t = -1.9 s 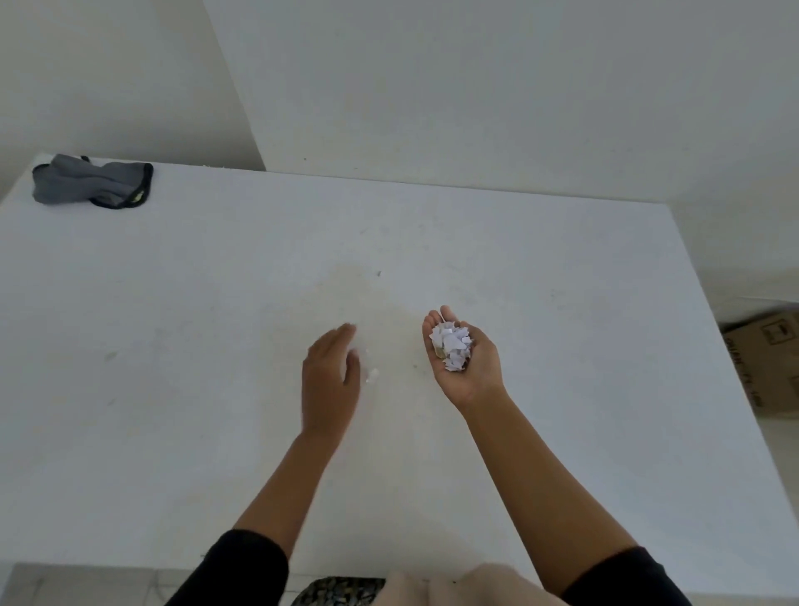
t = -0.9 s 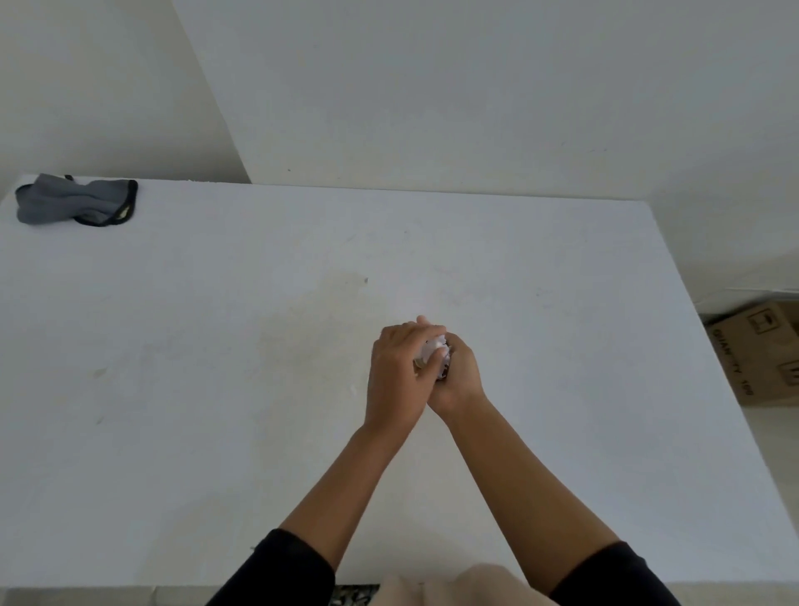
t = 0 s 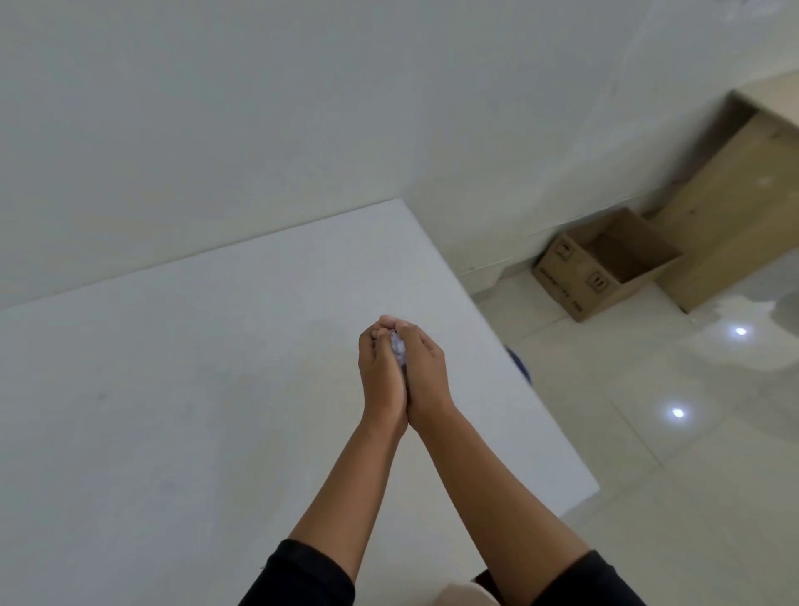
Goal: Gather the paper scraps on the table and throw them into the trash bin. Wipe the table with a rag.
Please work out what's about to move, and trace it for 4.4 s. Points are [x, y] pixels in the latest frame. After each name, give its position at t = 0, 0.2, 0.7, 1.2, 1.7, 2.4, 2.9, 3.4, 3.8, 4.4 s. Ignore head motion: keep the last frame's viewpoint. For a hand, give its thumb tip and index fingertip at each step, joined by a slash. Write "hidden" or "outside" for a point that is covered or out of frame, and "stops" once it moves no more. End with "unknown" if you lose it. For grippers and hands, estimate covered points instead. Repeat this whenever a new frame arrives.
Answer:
handful of white paper scraps: [398, 347] [489, 326] [495, 392] [483, 405] [483, 405] hidden hidden hidden hidden hidden
left hand: [389, 330]/[403, 329] [510, 299]/[518, 298] [511, 324]/[506, 324] [495, 349]/[481, 342] [520, 311]/[506, 292] outside outside outside outside outside
right hand: [394, 333]/[376, 328] [514, 292]/[503, 294] [518, 320]/[506, 318] [507, 341]/[497, 340] [527, 317]/[518, 303] outside outside outside outside outside

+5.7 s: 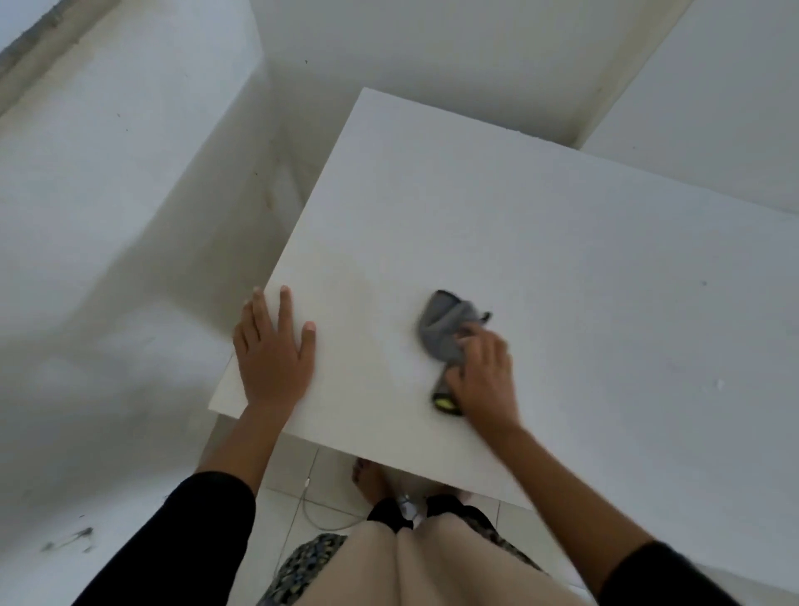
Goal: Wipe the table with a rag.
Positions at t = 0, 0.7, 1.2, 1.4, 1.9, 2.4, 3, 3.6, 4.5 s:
gray rag with black trim: [452, 347] [414, 350] [281, 376] [365, 288] [462, 329] [312, 395] [424, 246] [347, 220] [488, 193]
left hand: [306, 326]/[283, 299] [299, 334]/[282, 301] [276, 291]/[271, 276] [294, 299]/[291, 269] [333, 279]/[338, 253] [317, 259]/[330, 244] [293, 258]/[292, 227] [321, 248]/[308, 220] [323, 248]/[307, 213]
right hand: [463, 369]/[464, 351] [405, 364]/[403, 321] [264, 396]/[245, 370] [362, 301]/[347, 267] [457, 355]/[449, 312] [295, 420]/[286, 381] [414, 244]/[424, 220] [342, 219]/[326, 192] [489, 192]/[500, 182]

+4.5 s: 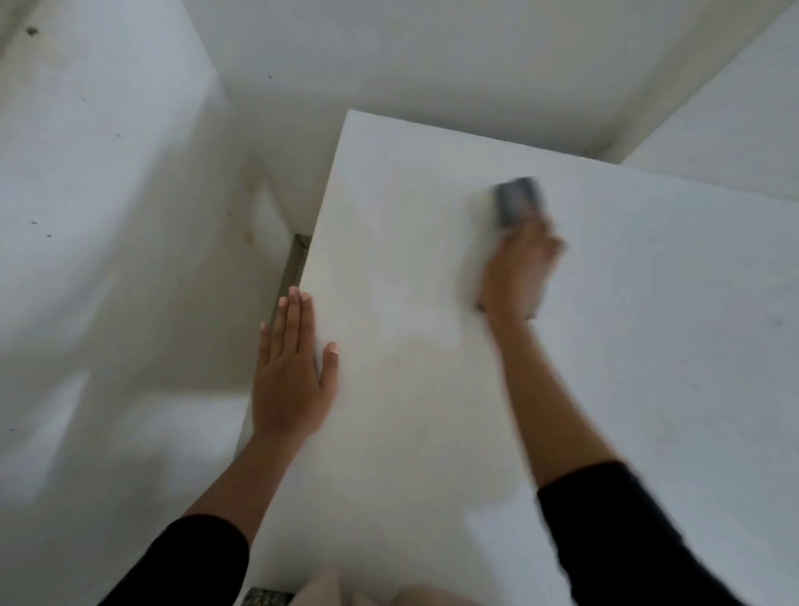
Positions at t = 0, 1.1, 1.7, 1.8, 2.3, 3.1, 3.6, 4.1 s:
gray rag with black trim: [517, 237] [710, 429] [717, 447] [639, 500] [754, 487] [640, 373] [665, 367] [694, 246]
left hand: [329, 345]/[302, 299] [448, 414]/[443, 360] [496, 415]/[486, 362] [554, 422]/[547, 369] [617, 439]/[609, 390] [595, 407]/[585, 358] [548, 337]/[541, 297] [548, 338]/[544, 296]
right hand: [524, 246]/[533, 226] [710, 436]/[713, 404] [717, 461]/[706, 423] [614, 521]/[609, 477] [736, 492]/[718, 468] [641, 376]/[614, 354] [659, 368]/[635, 343] [681, 245]/[682, 218]

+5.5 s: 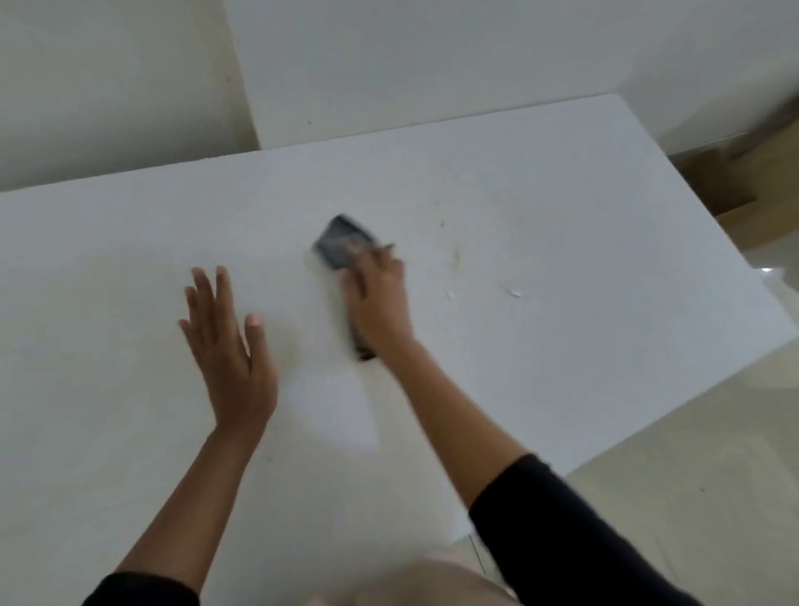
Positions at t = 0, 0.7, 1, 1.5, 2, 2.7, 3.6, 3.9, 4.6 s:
gray rag with black trim: [356, 275] [435, 303] [352, 248] [375, 176] [426, 131] [437, 227] [483, 371] [617, 337] [575, 287]
left hand: [248, 312]/[216, 269] [457, 305]/[435, 285] [356, 241]/[324, 225] [383, 163]/[367, 145] [442, 140]/[442, 120] [452, 228]/[438, 208] [490, 361]/[462, 351] [630, 344]/[607, 314] [585, 257]/[542, 249]
right hand: [347, 272]/[349, 246] [587, 244]/[589, 223] [585, 241]/[590, 222] [583, 241]/[589, 221] [584, 241]/[589, 221] [583, 240]/[589, 221] [640, 252]/[636, 232] [634, 252]/[629, 231] [620, 251]/[604, 232]

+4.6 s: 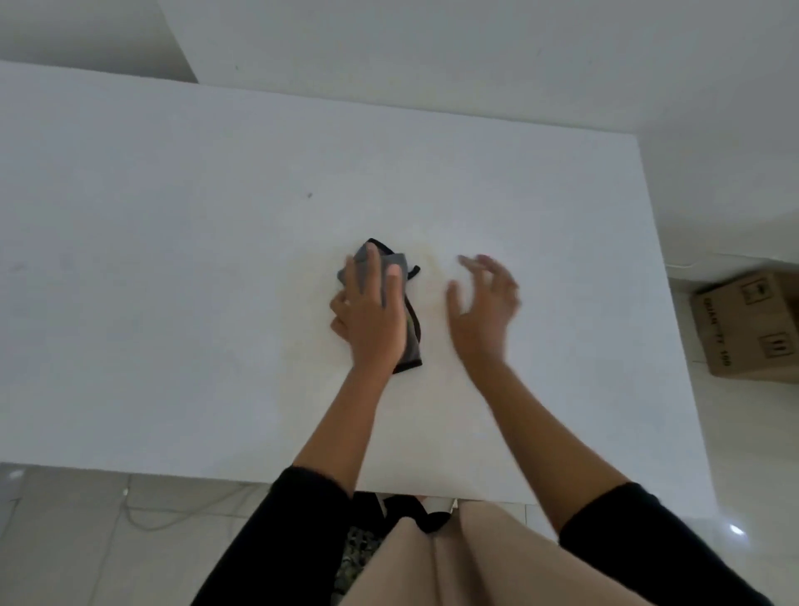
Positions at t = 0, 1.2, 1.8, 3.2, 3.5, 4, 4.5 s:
gray rag with black trim: [382, 300] [382, 419] [417, 252] [556, 208] [398, 238] [442, 368] [586, 461]
left hand: [391, 267]/[367, 246] [327, 281]/[320, 251] [324, 215]/[324, 188] [317, 203]/[316, 173] [318, 204]/[316, 169] [440, 259]/[446, 230] [510, 301]/[503, 272]
right hand: [454, 282]/[463, 260] [370, 439]/[342, 419] [411, 256]/[399, 230] [552, 205]/[568, 183] [386, 249]/[380, 216] [428, 377]/[409, 350] [592, 475]/[556, 457]

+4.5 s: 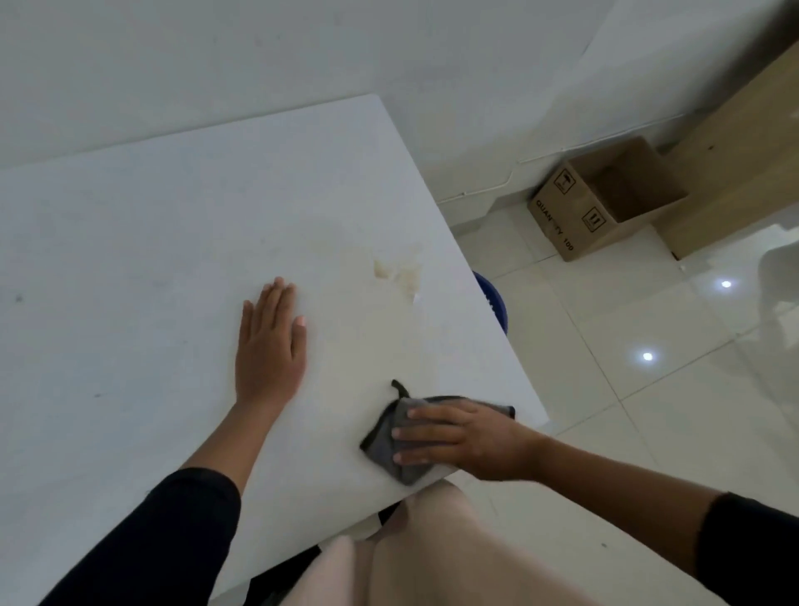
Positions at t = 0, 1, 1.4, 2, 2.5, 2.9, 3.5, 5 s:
gray rag with black trim: [424, 435] [268, 242] [234, 214] [283, 162] [319, 208] [320, 195] [359, 140] [445, 315]
left hand: [296, 318]/[287, 287] [206, 220]/[201, 197] [196, 218]/[181, 193] [212, 228]/[195, 200] [229, 208]/[216, 180] [330, 207]/[324, 175] [362, 140]/[365, 116] [460, 301]/[421, 271]
right hand: [436, 443]/[394, 448] [250, 254]/[230, 227] [209, 228]/[188, 199] [272, 164]/[262, 128] [300, 190]/[316, 165] [504, 306]/[500, 303] [499, 300]/[481, 326] [511, 287]/[501, 291]

